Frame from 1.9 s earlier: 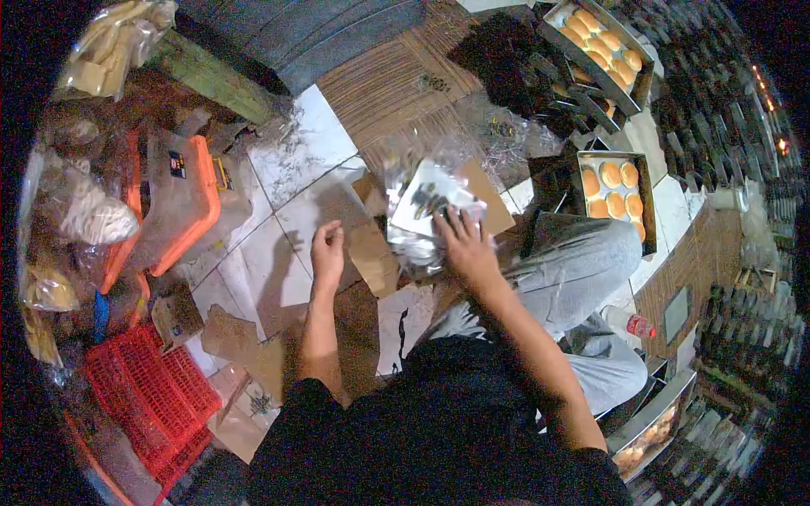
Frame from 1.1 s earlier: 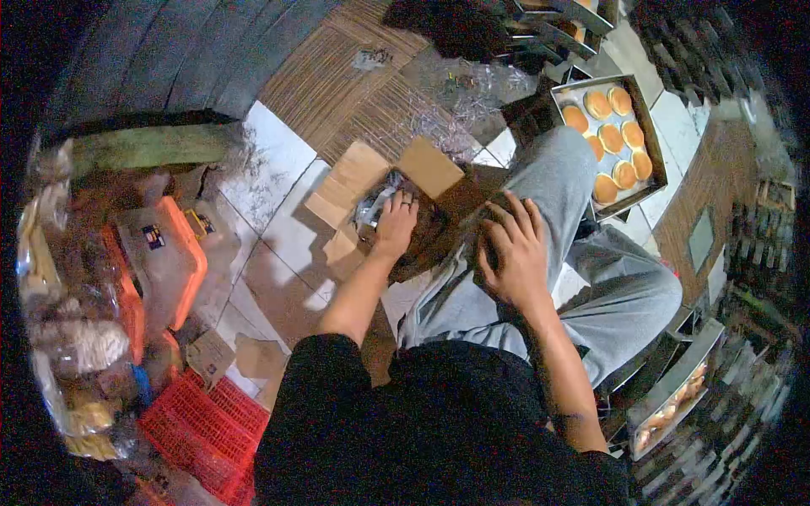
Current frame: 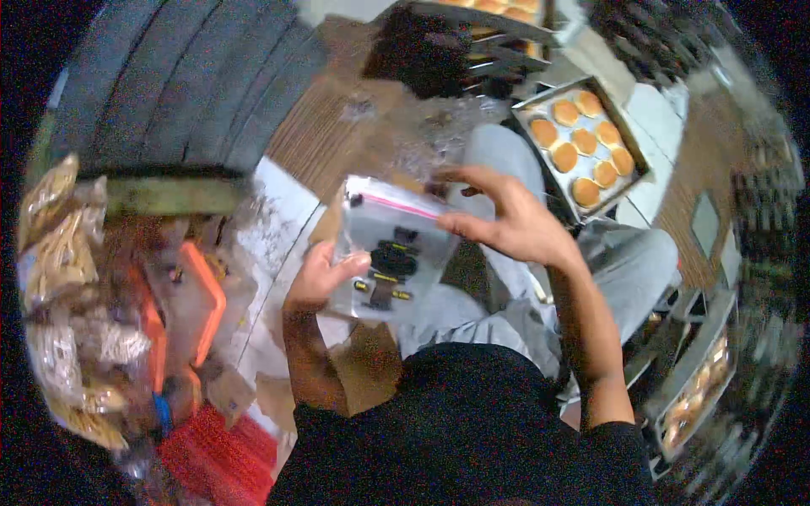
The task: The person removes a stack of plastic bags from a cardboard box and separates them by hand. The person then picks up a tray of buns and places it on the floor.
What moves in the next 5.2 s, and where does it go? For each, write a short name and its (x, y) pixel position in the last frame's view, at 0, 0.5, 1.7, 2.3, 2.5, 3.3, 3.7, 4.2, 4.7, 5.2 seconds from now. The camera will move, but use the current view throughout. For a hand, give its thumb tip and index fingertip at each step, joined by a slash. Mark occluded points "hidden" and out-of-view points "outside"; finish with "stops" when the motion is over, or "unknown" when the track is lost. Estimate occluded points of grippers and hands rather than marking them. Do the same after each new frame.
stack of printed clear plastic bags: (392, 250) (550, 270) (546, 286) stops
stack of printed clear plastic bags: hidden hidden (384, 242) (383, 236) (381, 237) (375, 232) (384, 239) (378, 232) (349, 196) (515, 221)
left hand: (365, 262)/(366, 247) (543, 272)/(535, 267) (412, 299)/(413, 297) (382, 242)/(384, 228) (383, 262)/(383, 250) (385, 227)/(384, 213) (379, 231)/(378, 219) (380, 261)/(378, 251) (322, 210)/(323, 213) (471, 218)/(474, 221)
right hand: (446, 220)/(446, 175) (578, 263)/(579, 257) (543, 300)/(549, 279) (651, 278)/(660, 266) (647, 271)/(657, 258) (642, 257)/(650, 243) (641, 260)/(650, 244) (641, 261)/(651, 246) (640, 259)/(651, 249) (558, 232)/(534, 220)

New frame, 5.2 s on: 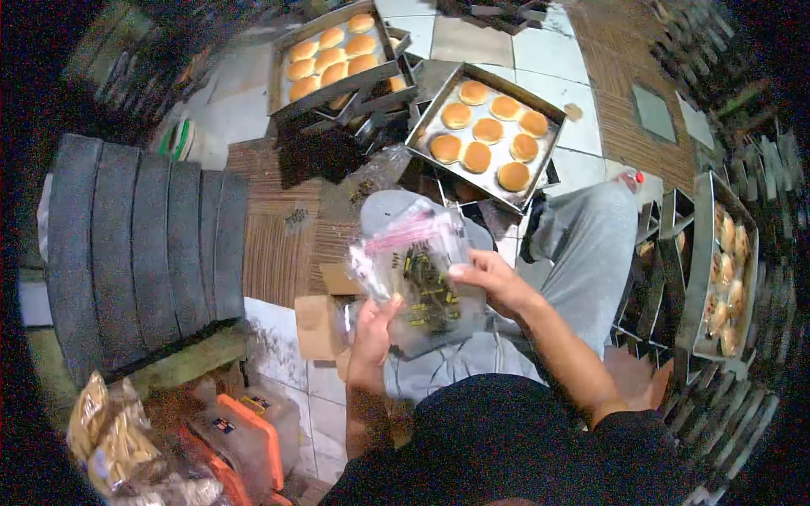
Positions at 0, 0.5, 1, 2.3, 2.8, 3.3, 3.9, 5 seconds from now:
stack of printed clear plastic bags: (420, 281) (414, 296) (420, 295) (398, 268) (389, 302) (397, 282) (404, 291) (388, 294)
left hand: (392, 295)/(399, 292) (377, 306)/(382, 316) (323, 299)/(343, 305) (389, 299)/(394, 287) (368, 303)/(385, 306) (400, 311)/(386, 291) (381, 297)/(374, 287) (362, 300)/(366, 294)
right hand: (459, 271)/(441, 266) (439, 292)/(431, 277) (441, 286)/(437, 282) (406, 358)/(392, 313) (450, 278)/(456, 244) (388, 305)/(393, 306) (408, 288)/(408, 302) (441, 310)/(417, 297)

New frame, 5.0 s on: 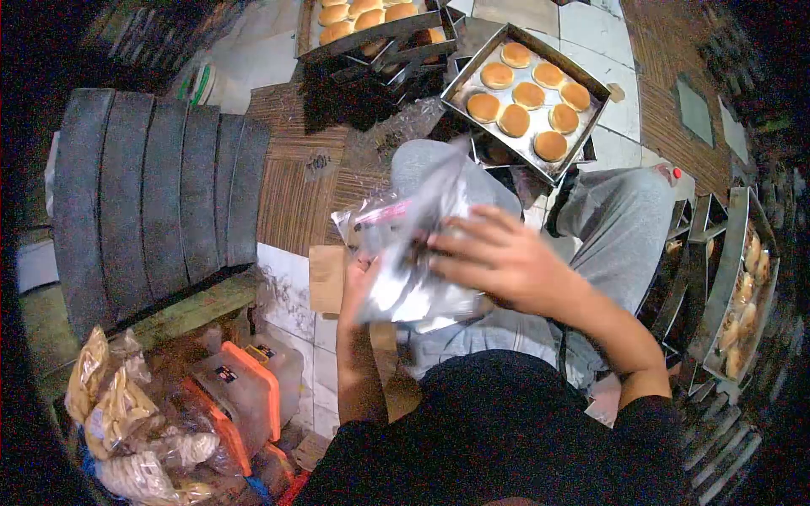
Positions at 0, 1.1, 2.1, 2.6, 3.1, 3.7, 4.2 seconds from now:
stack of printed clear plastic bags: (415, 253) (447, 275) (590, 244) (554, 259) (536, 273) (541, 271) (547, 286)
left hand: (384, 257)/(388, 249) (426, 279)/(422, 255) (520, 214)/(520, 211) (512, 300)/(518, 289) (507, 286)/(511, 277) (506, 279)/(515, 265) (521, 295)/(526, 288)
right hand: (473, 279)/(449, 261) (484, 267)/(477, 260) (636, 245)/(628, 228) (570, 218)/(565, 211) (550, 254)/(549, 251) (542, 253)/(543, 249) (550, 297)/(550, 288)

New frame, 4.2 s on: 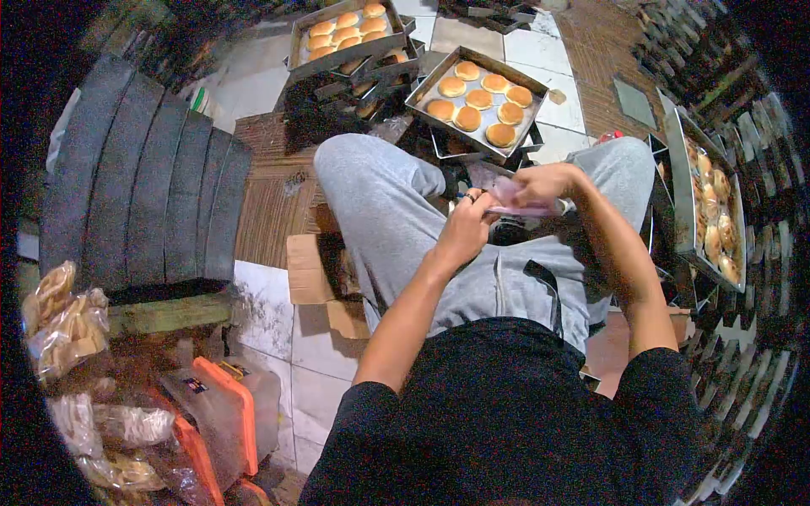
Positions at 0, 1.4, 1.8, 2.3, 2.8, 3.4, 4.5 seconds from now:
stack of printed clear plastic bags: (513, 202) (486, 206) (486, 204) (512, 205) (500, 205) stops
stack of printed clear plastic bags: hidden hidden (332, 259) (345, 271) (350, 273) stops
left hand: (491, 215)/(494, 206) (468, 232)/(460, 214) (371, 266)/(368, 262) (354, 253)/(352, 250) (380, 272)/(368, 261) (361, 269)/(356, 265) (374, 279)/(364, 271)
right hand: (518, 212)/(517, 210) (515, 212)/(507, 207) (502, 211)/(489, 194) (525, 181)/(527, 183) (511, 189)/(507, 187) (510, 182)/(503, 180) (501, 191)/(502, 182)

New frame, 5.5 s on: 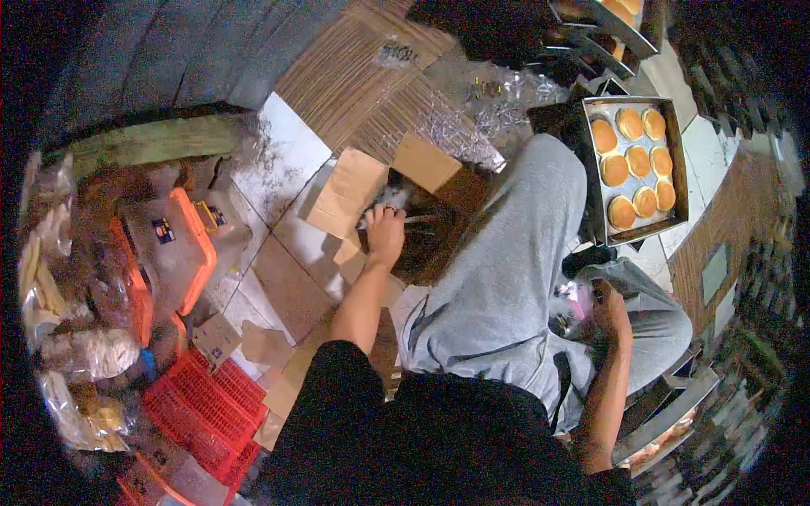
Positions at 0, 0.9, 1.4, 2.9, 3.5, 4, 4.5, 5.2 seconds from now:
stack of printed clear plastic bags: (573, 307) (592, 323) (606, 335) stops
stack of printed clear plastic bags: (390, 213) (560, 308) (539, 300) (540, 280) (525, 271) (536, 273) (526, 272) (510, 271)
left hand: (396, 218)/(397, 214) (529, 319)/(553, 327) (515, 308)/(522, 275) (529, 277)/(529, 265) (520, 268)/(513, 250) (542, 299)/(535, 283) (516, 275)/(507, 248) (481, 240)/(492, 239)
right hand: (585, 298)/(595, 284) (618, 307)/(584, 288) (566, 312)/(572, 281) (540, 307)/(546, 279) (542, 288)/(535, 277) (542, 271)/(533, 274) (549, 281)/(541, 285) (539, 314)/(529, 299)

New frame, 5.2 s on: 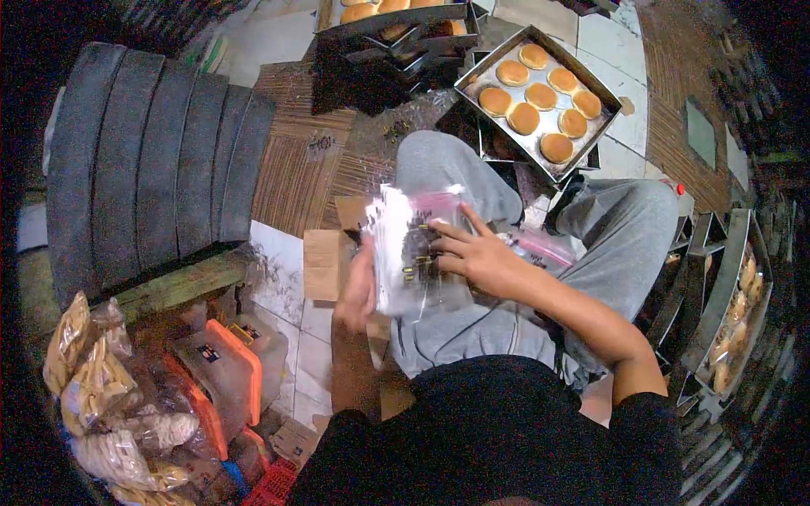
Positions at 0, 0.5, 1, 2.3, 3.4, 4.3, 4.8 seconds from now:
stack of printed clear plastic bags: (418, 250) (435, 256) (459, 280) (535, 258) (533, 249) stops
left hand: (378, 240)/(398, 236) (414, 259)/(410, 243) (441, 295)/(440, 275) (502, 241)/(506, 238) (379, 260)/(378, 254) (370, 262)/(362, 260) (370, 264)/(364, 264)
right hand: (467, 271)/(443, 262) (479, 232)/(483, 219) (480, 290)/(472, 273) (560, 248)/(564, 246) (605, 236)/(617, 207) unknown

